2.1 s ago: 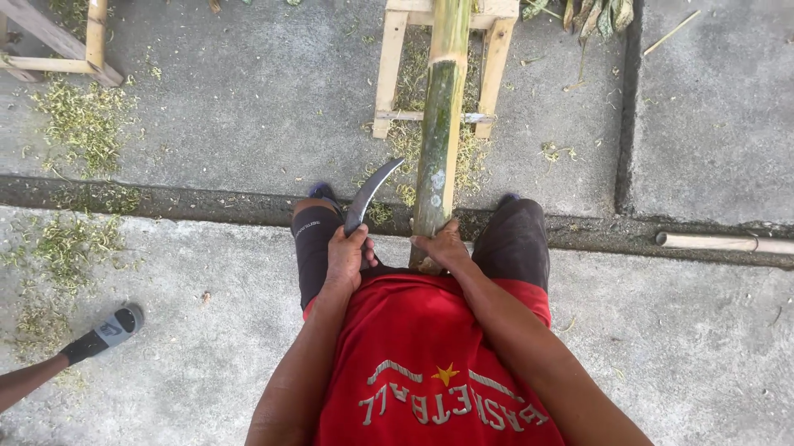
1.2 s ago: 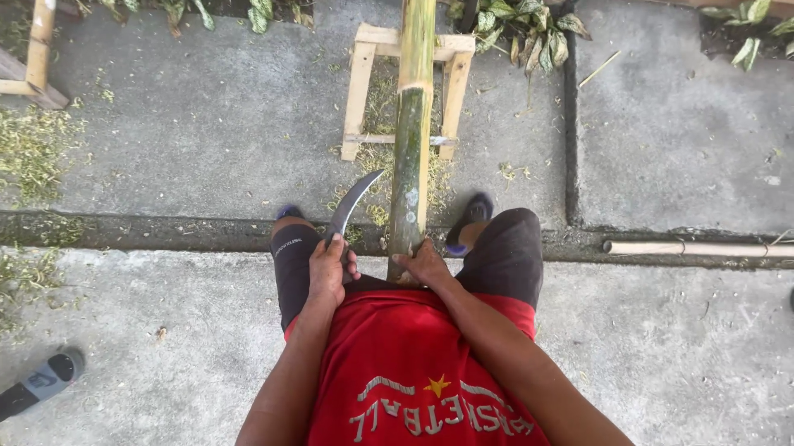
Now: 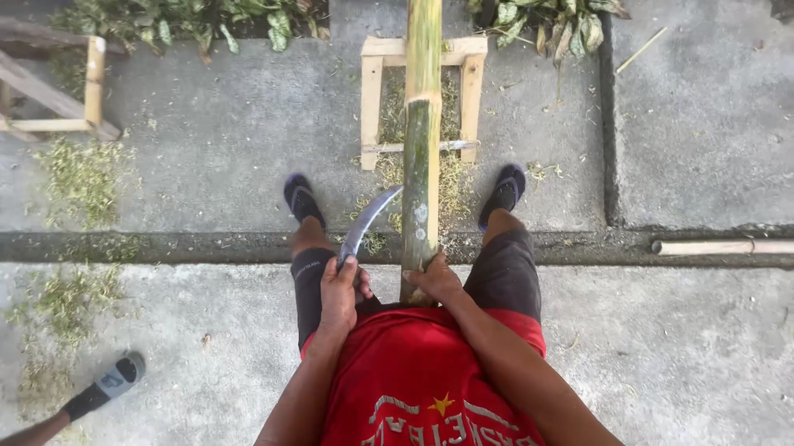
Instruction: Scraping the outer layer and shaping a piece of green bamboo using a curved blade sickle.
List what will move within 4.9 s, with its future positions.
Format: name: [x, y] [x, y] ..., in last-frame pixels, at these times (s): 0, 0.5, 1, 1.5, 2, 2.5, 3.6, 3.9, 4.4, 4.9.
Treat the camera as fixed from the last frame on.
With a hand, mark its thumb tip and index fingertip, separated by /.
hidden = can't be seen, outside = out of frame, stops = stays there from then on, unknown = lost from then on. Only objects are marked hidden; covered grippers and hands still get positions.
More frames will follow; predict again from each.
curved blade sickle: [360, 225] [387, 206] [397, 158] [404, 135] [396, 126] [405, 132] stops
left hand: [355, 260]/[356, 267] [373, 224]/[374, 232] [386, 163]/[381, 178] [398, 136]/[387, 145] [381, 131]/[372, 140] [398, 135]/[386, 145] [398, 135]/[386, 143] [396, 132]/[387, 142] [397, 134]/[387, 143] [396, 137]/[385, 149]
right hand: [406, 276]/[440, 258] [441, 210]/[447, 197] [426, 157]/[433, 156] [425, 147]/[435, 143] [477, 130]/[487, 139] [426, 130]/[440, 134] [427, 129]/[445, 138] stops

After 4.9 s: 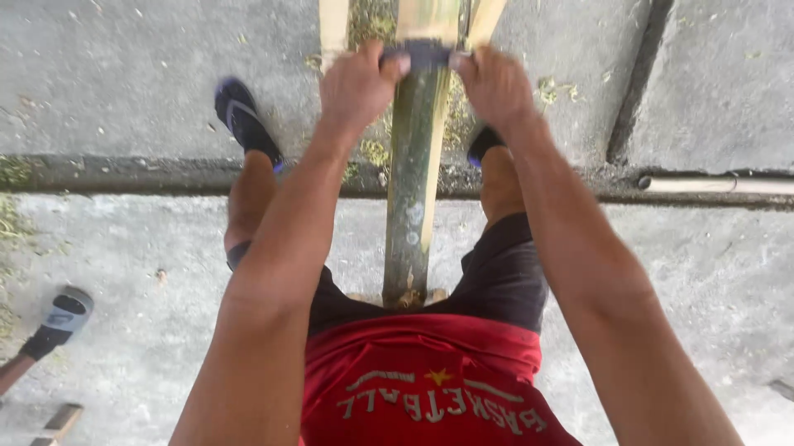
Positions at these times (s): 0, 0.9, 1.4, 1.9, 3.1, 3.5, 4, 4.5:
curved blade sickle: [419, 53] [419, 58] [412, 88] [410, 98] [410, 65] [406, 83] [410, 58] [410, 56]
left hand: [405, 60]/[386, 73] [405, 64]/[386, 68] [397, 97]/[378, 103] [398, 107]/[384, 115] [396, 74]/[382, 83] [396, 89]/[382, 99] [396, 65]/[383, 81] [394, 61]/[382, 74]
right hand: [452, 49]/[473, 66] [456, 44]/[471, 63] [445, 93]/[466, 100] [442, 96]/[458, 93] [445, 58]/[455, 57] [439, 84]/[454, 77] [443, 57]/[458, 55] [444, 58]/[456, 55]

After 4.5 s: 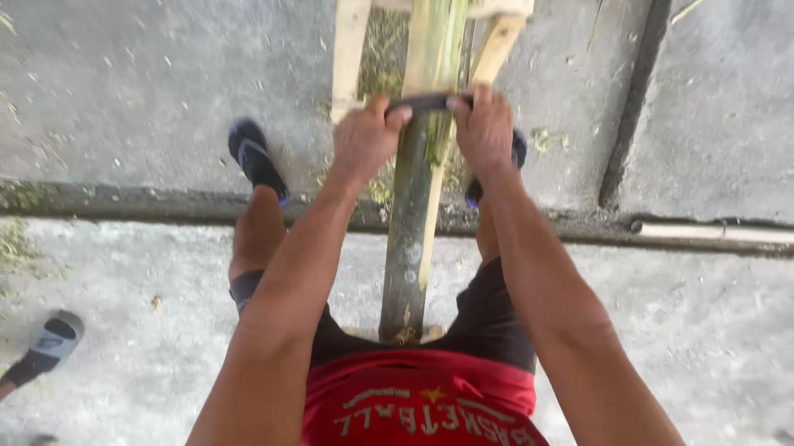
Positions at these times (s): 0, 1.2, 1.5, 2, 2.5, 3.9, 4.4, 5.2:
curved blade sickle: [421, 103] [422, 118] [422, 113] [413, 154] [411, 220] [415, 152] [414, 151] [413, 190]
left hand: [406, 109]/[393, 118] [408, 126]/[398, 142] [410, 121]/[393, 130] [403, 159]/[390, 171] [401, 225]/[383, 228] [403, 156]/[390, 162] [404, 158]/[388, 166] [402, 199]/[384, 202]
right hand: [452, 105]/[464, 103] [452, 121]/[462, 124] [454, 116]/[464, 122] [444, 149]/[455, 153] [440, 222]/[449, 219] [447, 150]/[455, 155] [444, 152]/[453, 160] [448, 193]/[451, 185]

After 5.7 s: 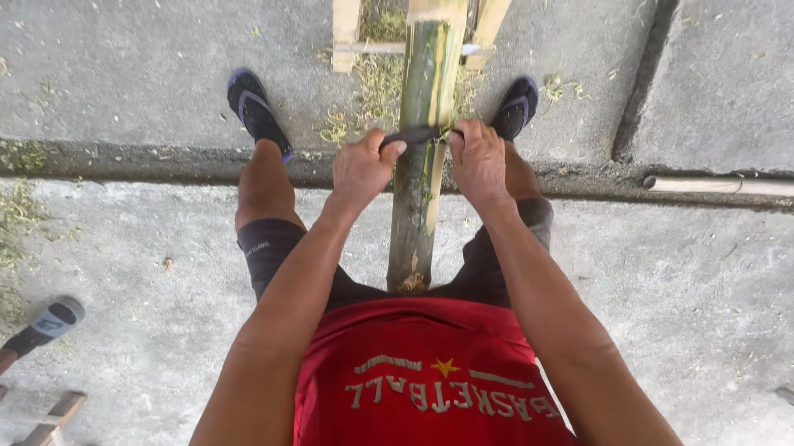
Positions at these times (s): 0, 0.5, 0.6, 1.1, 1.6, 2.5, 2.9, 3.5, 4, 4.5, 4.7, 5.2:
curved blade sickle: [413, 135] [408, 121] [407, 141] [407, 125] [409, 174] [409, 111] [407, 153] [408, 168] [393, 212] [397, 197] [397, 197] [403, 190]
left hand: [403, 143]/[390, 153] [396, 129]/[386, 145] [395, 147]/[384, 149] [396, 133]/[383, 144] [396, 177]/[379, 186] [392, 134]/[375, 143] [394, 163]/[375, 171] [391, 178]/[373, 188] [382, 219]/[366, 224] [381, 207]/[364, 213] [380, 207]/[364, 212] [390, 198]/[370, 205]
right hand: [454, 127]/[458, 130] [448, 123]/[454, 128] [450, 127]/[455, 132] [445, 122]/[452, 121] [444, 173]/[449, 167] [448, 99]/[455, 101] [443, 145]/[450, 143] [446, 161]/[454, 158] [438, 208]/[444, 199] [438, 193]/[441, 190] [439, 190]/[444, 189] [447, 184]/[451, 183]

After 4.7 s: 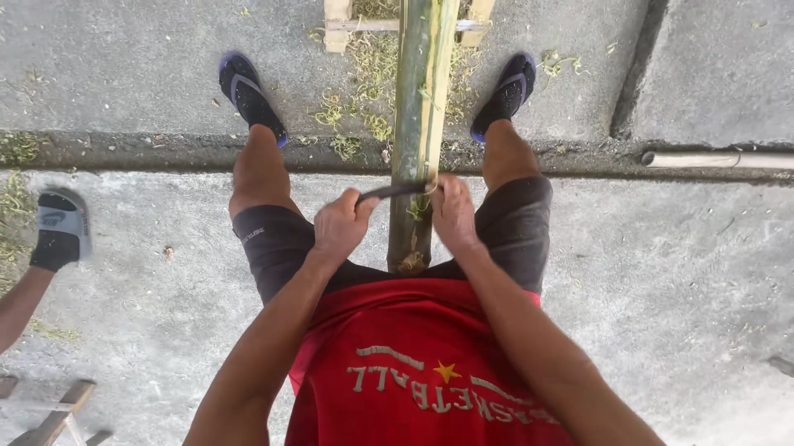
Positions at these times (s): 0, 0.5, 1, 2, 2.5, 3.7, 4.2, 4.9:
curved blade sickle: [391, 191] [397, 183] [396, 180] [391, 169] [392, 213] [395, 210] [328, 163] [312, 149]
left hand: [374, 201]/[358, 207] [384, 191]/[364, 199] [381, 193]/[364, 197] [376, 181]/[362, 182] [379, 223]/[360, 223] [381, 227]/[366, 229] [318, 201]/[322, 211] [309, 188]/[315, 200]
right hand: [434, 183]/[438, 181] [440, 177]/[444, 175] [436, 173]/[444, 169] [432, 172]/[439, 164] [435, 213]/[441, 210] [447, 207]/[456, 193] [425, 226]/[441, 195] [412, 102]/[421, 52]

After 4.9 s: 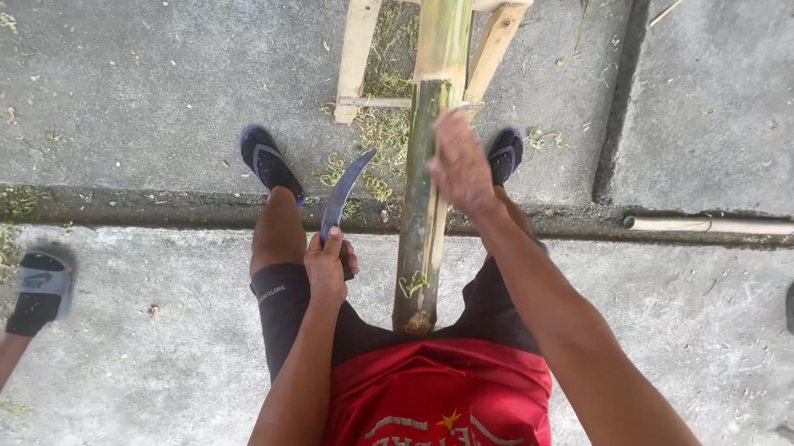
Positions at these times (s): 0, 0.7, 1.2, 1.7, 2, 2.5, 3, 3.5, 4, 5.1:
curved blade sickle: [340, 192] [406, 108] [408, 102] [406, 128] [406, 158] [405, 197] [400, 251] [363, 210] [402, 119] [403, 135]
left hand: [335, 227]/[339, 239] [391, 127]/[378, 135] [393, 123]/[377, 129] [392, 147]/[380, 152] [391, 176]/[377, 180] [390, 213]/[376, 220] [385, 267]/[372, 267] [356, 260]/[357, 261] [378, 143]/[377, 152] [388, 145]/[375, 159]
right hand: [433, 154]/[441, 114] [458, 89]/[459, 91] [460, 82]/[463, 63] [458, 115]/[463, 92] [455, 146]/[460, 123] [449, 187]/[455, 166] [448, 243]/[449, 227] [363, 269]/[362, 238] [461, 105]/[458, 91] [454, 127]/[454, 130]

